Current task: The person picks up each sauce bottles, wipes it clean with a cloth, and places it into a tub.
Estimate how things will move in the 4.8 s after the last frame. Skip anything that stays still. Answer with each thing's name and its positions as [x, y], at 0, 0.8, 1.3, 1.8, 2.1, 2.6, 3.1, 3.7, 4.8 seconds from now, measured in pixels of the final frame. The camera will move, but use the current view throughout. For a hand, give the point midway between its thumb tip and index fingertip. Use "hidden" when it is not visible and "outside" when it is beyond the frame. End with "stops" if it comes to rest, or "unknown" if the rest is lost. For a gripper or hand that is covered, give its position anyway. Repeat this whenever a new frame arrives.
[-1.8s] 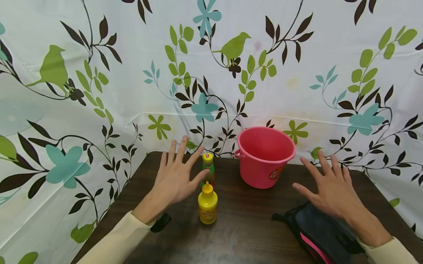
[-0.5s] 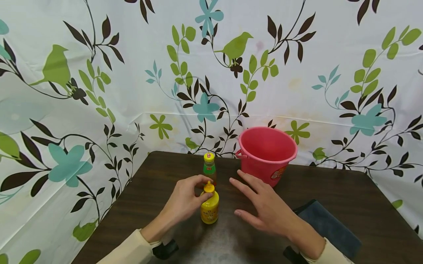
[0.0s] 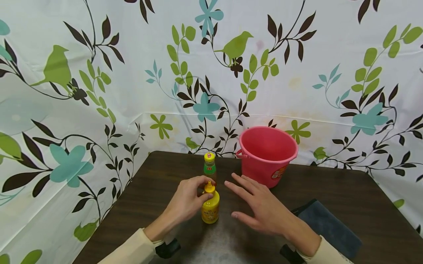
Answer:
yellow squeeze sauce bottle: [210, 205] [229, 203] [242, 204] [245, 205] stops
dark gray and pink cloth: [327, 230] [327, 230] [327, 230] [327, 230] [327, 230] [327, 230] [317, 229] [320, 227] [317, 202]
left hand: [207, 191] [227, 188] [242, 190] [245, 190] [245, 189] [245, 189] [246, 191] [246, 190] [248, 184]
right hand: [223, 201] [247, 197] [272, 197] [293, 197] [295, 200] [292, 217] [291, 219] [299, 220] [308, 195]

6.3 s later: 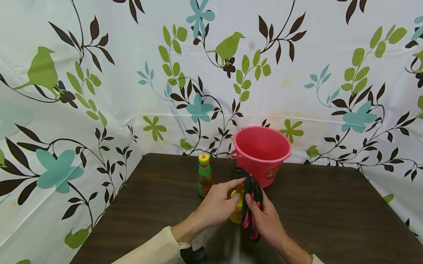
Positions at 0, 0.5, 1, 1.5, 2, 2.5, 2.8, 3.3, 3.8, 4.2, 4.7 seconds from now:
dark gray and pink cloth: [252, 202] [252, 202] [251, 207] [252, 211] [252, 211] [253, 208] [256, 200] [258, 189] [256, 190] [249, 194] [249, 204]
right hand: [239, 189] [240, 193] [240, 205] [241, 211] [241, 211] [244, 203] [248, 194] [252, 185] [248, 182] [241, 184] [240, 197]

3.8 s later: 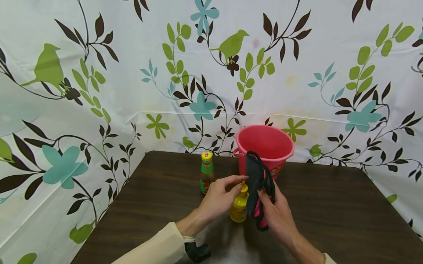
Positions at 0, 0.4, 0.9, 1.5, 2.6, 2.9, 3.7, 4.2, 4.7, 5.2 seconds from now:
dark gray and pink cloth: [258, 188] [252, 193] [251, 202] [252, 209] [257, 193] [263, 183] [254, 191] [248, 196] [251, 201] [250, 206]
right hand: [251, 181] [244, 183] [243, 195] [246, 208] [249, 191] [256, 182] [245, 181] [239, 185] [240, 197] [242, 210]

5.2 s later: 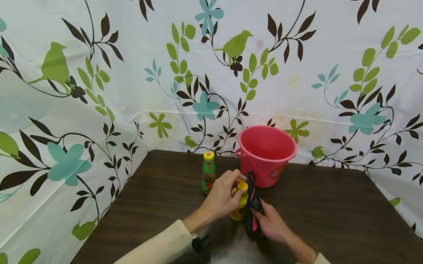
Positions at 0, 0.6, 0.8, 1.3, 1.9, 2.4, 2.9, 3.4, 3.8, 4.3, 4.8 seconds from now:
dark gray and pink cloth: [252, 206] [253, 207] [254, 203] [261, 188] [264, 180] [259, 192] [250, 197] [251, 202] [251, 207] [252, 205] [256, 190]
right hand: [243, 210] [243, 207] [245, 199] [254, 187] [258, 178] [253, 186] [239, 184] [240, 195] [242, 206] [242, 199] [249, 185]

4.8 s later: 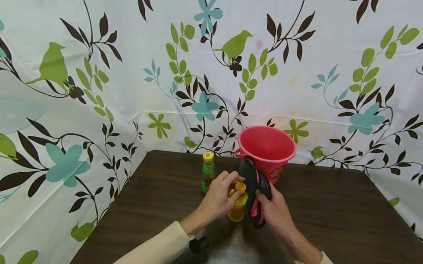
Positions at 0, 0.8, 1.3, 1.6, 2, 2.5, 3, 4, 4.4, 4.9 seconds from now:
dark gray and pink cloth: [255, 190] [261, 187] [258, 199] [254, 201] [251, 202] [252, 207] [251, 211] [259, 187] [262, 182] [261, 187]
right hand: [249, 185] [257, 182] [250, 180] [243, 181] [240, 186] [242, 197] [241, 207] [256, 178] [259, 173] [256, 171]

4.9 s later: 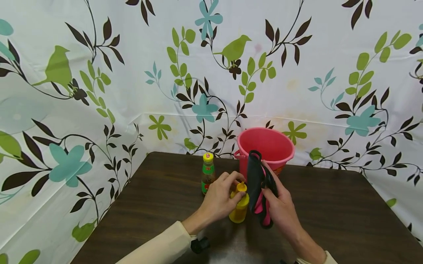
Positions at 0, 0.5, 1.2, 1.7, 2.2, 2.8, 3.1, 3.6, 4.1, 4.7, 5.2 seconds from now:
dark gray and pink cloth: [260, 187] [251, 198] [251, 205] [251, 209] [252, 210] [255, 194] [256, 185] [260, 181] [257, 192] [251, 198] [252, 205]
right hand: [255, 172] [240, 181] [242, 194] [242, 203] [242, 206] [250, 184] [252, 177] [258, 171] [250, 177] [239, 182] [242, 193]

